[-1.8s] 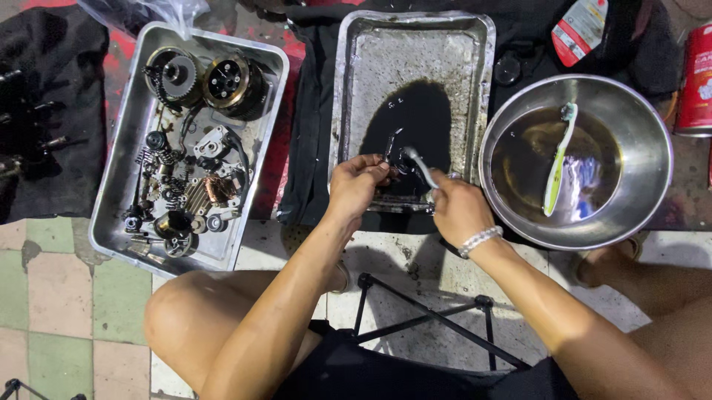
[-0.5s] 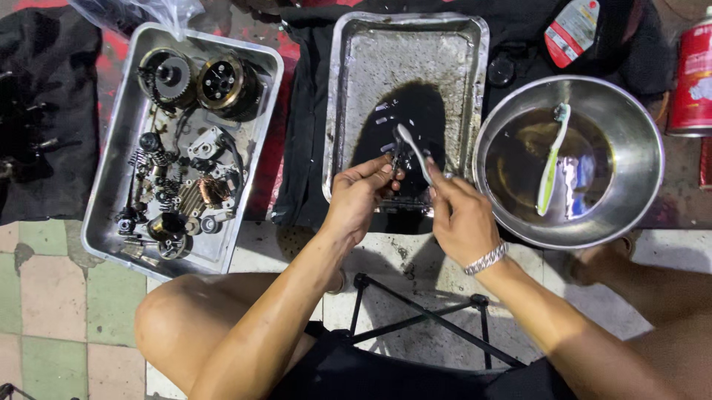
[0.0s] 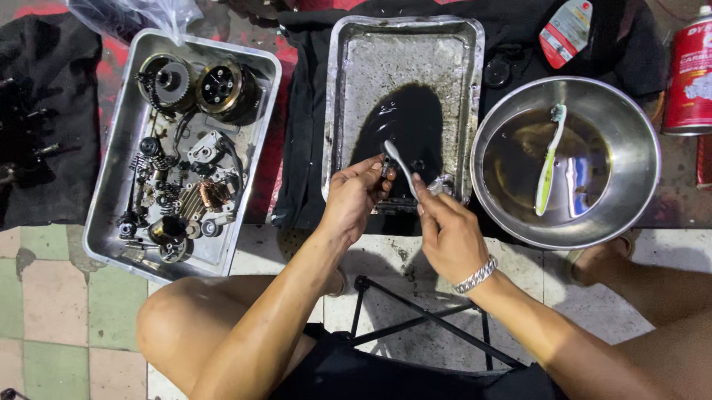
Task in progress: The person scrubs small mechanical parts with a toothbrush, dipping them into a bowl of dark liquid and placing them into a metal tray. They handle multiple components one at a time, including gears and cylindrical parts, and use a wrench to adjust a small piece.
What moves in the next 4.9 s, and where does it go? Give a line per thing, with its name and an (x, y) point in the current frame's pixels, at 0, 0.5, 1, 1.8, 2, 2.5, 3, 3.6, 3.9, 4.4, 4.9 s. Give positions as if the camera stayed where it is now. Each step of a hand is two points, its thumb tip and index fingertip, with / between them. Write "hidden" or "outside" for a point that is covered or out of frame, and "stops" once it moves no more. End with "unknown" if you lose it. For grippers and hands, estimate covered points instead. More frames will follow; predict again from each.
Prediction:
grey-white toothbrush: (407, 176) (416, 162) (403, 177) (416, 162) (407, 176) (418, 171) (425, 177) (429, 173) (426, 176) (426, 178) (423, 164)
small cylindrical metal shaft: (386, 163) (389, 159) (381, 164) (389, 159) (384, 161) (392, 154) (393, 146) (395, 152) (391, 159) (391, 162) (390, 154)
left hand: (379, 166)/(391, 157) (380, 168)/(395, 160) (377, 163)/(392, 147) (379, 164)/(392, 147) (377, 160)/(391, 144) (389, 167)/(388, 134) (389, 164)/(388, 132) (387, 161)/(389, 135) (383, 156)/(392, 144) (379, 151)/(391, 151) (385, 149)/(379, 132)
right hand: (422, 210)/(414, 175) (426, 194)/(421, 160) (419, 213)/(409, 176) (428, 196)/(422, 162) (420, 211)/(413, 177) (432, 208)/(427, 174) (443, 217)/(439, 184) (456, 204)/(441, 173) (452, 206)/(439, 175) (450, 208)/(440, 180) (450, 200)/(435, 173)

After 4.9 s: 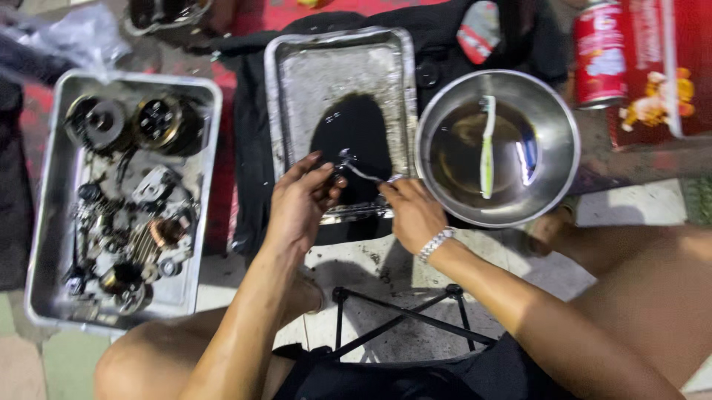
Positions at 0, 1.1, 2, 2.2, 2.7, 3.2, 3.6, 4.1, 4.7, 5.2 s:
grey-white toothbrush: (369, 177) (386, 198) (383, 199) (383, 198) (382, 199) (378, 200) (366, 203) (361, 201) stops
small cylindrical metal shaft: (334, 172) (346, 180) (342, 171) (341, 163) (338, 167) (340, 160) (349, 172) (340, 156) (344, 162) (354, 170)
long thin metal rod: hidden hidden hidden hidden (553, 3) (477, 161) (409, 240) (398, 230) stops
left hand: (327, 167)/(321, 153) (341, 176)/(342, 160) (342, 176)/(336, 157) (343, 168)/(338, 151) (347, 170)/(337, 153) (343, 165)/(337, 144) (338, 164)/(343, 156) (349, 168)/(336, 137) (349, 171)/(339, 144) (344, 168)/(349, 158)
right hand: (400, 206)/(383, 184) (563, 189)/(566, 187) (553, 24)/(552, 26) (546, 21)/(554, 19) outside (481, 135)/(464, 124) (385, 217)/(373, 204) (377, 210)/(367, 206) stops

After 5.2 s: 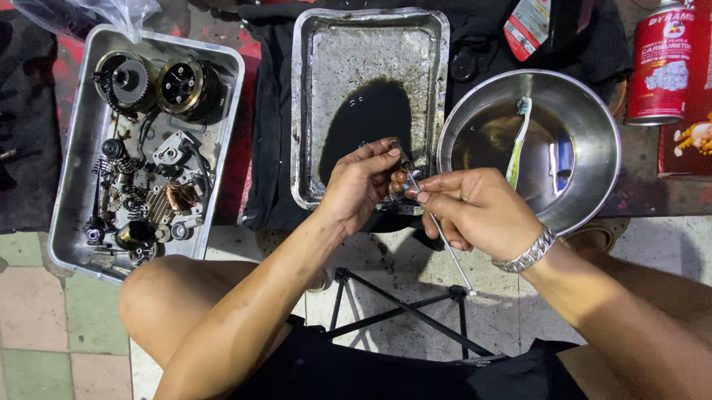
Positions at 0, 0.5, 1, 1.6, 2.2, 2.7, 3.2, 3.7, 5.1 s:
grey-white toothbrush: (403, 187) (400, 180) (402, 180) (402, 180) (400, 179) (411, 188) (421, 188) (407, 181) (389, 149)
small cylindrical metal shaft: (400, 156) (394, 147) (395, 151) (394, 147) (389, 147) (383, 153) (384, 146) (377, 145) (372, 139)
long thin metal rod: (441, 230) (442, 228) (443, 225) (444, 225) (444, 225) (473, 223) (641, 164) hidden hidden
left hand: (393, 152)/(397, 142) (397, 152)/(389, 128) (394, 149)/(392, 133) (396, 151)/(389, 127) (393, 149)/(382, 129) (391, 151)/(378, 131) (392, 151)/(382, 130) (387, 160)/(374, 130) (373, 146)/(376, 137)
right hand: (422, 198)/(412, 199) (421, 196)/(412, 198) (421, 191)/(411, 197) (423, 190)/(411, 196) (420, 193)/(411, 196) (440, 189)/(437, 187) (634, 154)/(644, 144) (428, 197)/(430, 185) (407, 192)/(407, 173)

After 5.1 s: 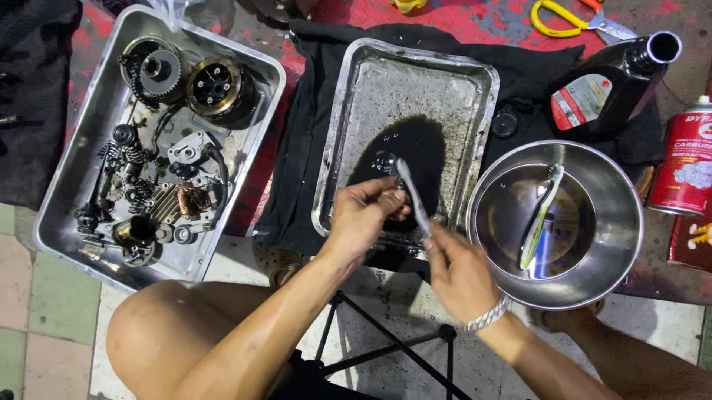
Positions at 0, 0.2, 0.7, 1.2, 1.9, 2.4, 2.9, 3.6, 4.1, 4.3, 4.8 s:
grey-white toothbrush: (415, 198) (420, 191) (418, 201) (411, 206) (420, 201) (445, 184) (447, 203) (431, 210) (423, 212) (429, 207) (424, 210)
small cylindrical metal shaft: (399, 186) (402, 179) (399, 187) (392, 187) (397, 191) (419, 188) (409, 189) (403, 183) (395, 186) (404, 190) (396, 186)
left hand: (401, 194)/(403, 183) (405, 198)/(403, 185) (399, 197)/(399, 184) (395, 191)/(401, 180) (392, 191)/(402, 182) (412, 206)/(416, 185) (408, 205)/(406, 183) (405, 196)/(401, 178) (400, 201)/(400, 187) (403, 202)/(403, 186) (395, 194)/(395, 181)
right hand: (429, 247)/(429, 224) (432, 241)/(432, 218) (431, 241)/(432, 220) (429, 247)/(430, 226) (433, 239)/(433, 215) (447, 231)/(436, 219) (455, 256)/(445, 237) (451, 261)/(447, 241) (442, 258)/(438, 239) stops

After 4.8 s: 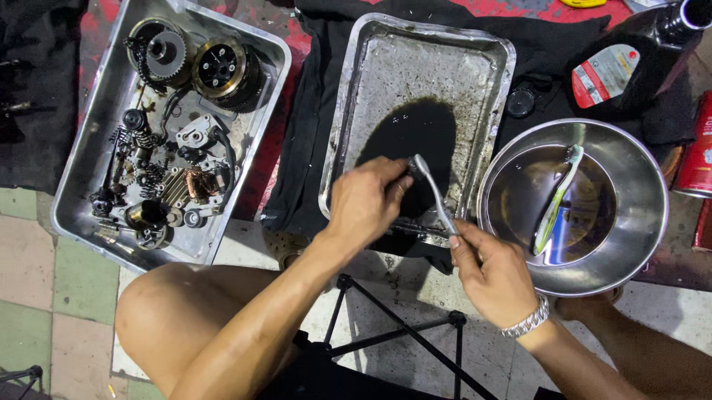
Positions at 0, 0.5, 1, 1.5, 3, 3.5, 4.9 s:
grey-white toothbrush: (436, 194) (431, 195) (430, 192) (430, 192) (432, 188) (432, 193) (437, 180)
small cylindrical metal shaft: (407, 169) (402, 165) (402, 164) (405, 169) (409, 183) (411, 158) (418, 164)
left hand: (406, 178)/(406, 163) (405, 179)/(404, 165) (408, 182)/(406, 168) (408, 182)/(405, 167) (415, 188)/(412, 170) (412, 182)/(413, 149) (411, 184)/(413, 145)
right hand: (454, 240)/(452, 223) (449, 240)/(447, 221) (447, 237)/(447, 217) (448, 237)/(446, 220) (447, 232)/(448, 211) (447, 241)/(451, 216) (446, 221)/(450, 200)

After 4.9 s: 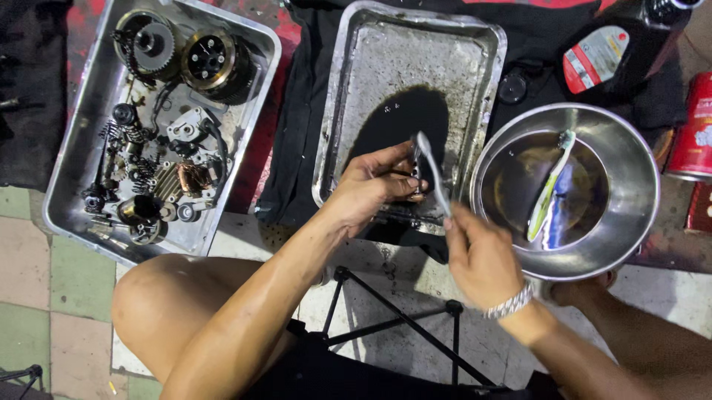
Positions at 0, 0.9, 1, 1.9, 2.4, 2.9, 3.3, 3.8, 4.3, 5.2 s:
grey-white toothbrush: (436, 178) (423, 192) (428, 185) (430, 186) (423, 195) (436, 176) (433, 180) (428, 189) (426, 188) (436, 177)
small cylindrical metal shaft: (417, 162) (401, 154) (409, 164) (406, 159) (402, 155) (414, 161) (412, 161) (406, 163) (401, 168) (413, 169)
left hand: (411, 182)/(413, 144) (409, 181)/(409, 128) (410, 186)/(410, 135) (406, 178)/(409, 125) (406, 178)/(406, 122) (413, 190)/(416, 134) (416, 185)/(411, 130) (418, 188)/(407, 131) (418, 194)/(411, 139) (409, 188)/(418, 140)
right hand: (445, 219)/(449, 198) (439, 234)/(442, 211) (446, 231)/(448, 207) (443, 232)/(446, 211) (437, 241)/(438, 216) (447, 231)/(448, 208) (443, 231)/(446, 211) (444, 236)/(445, 214) (442, 239)/(445, 215) (448, 227)/(450, 205)

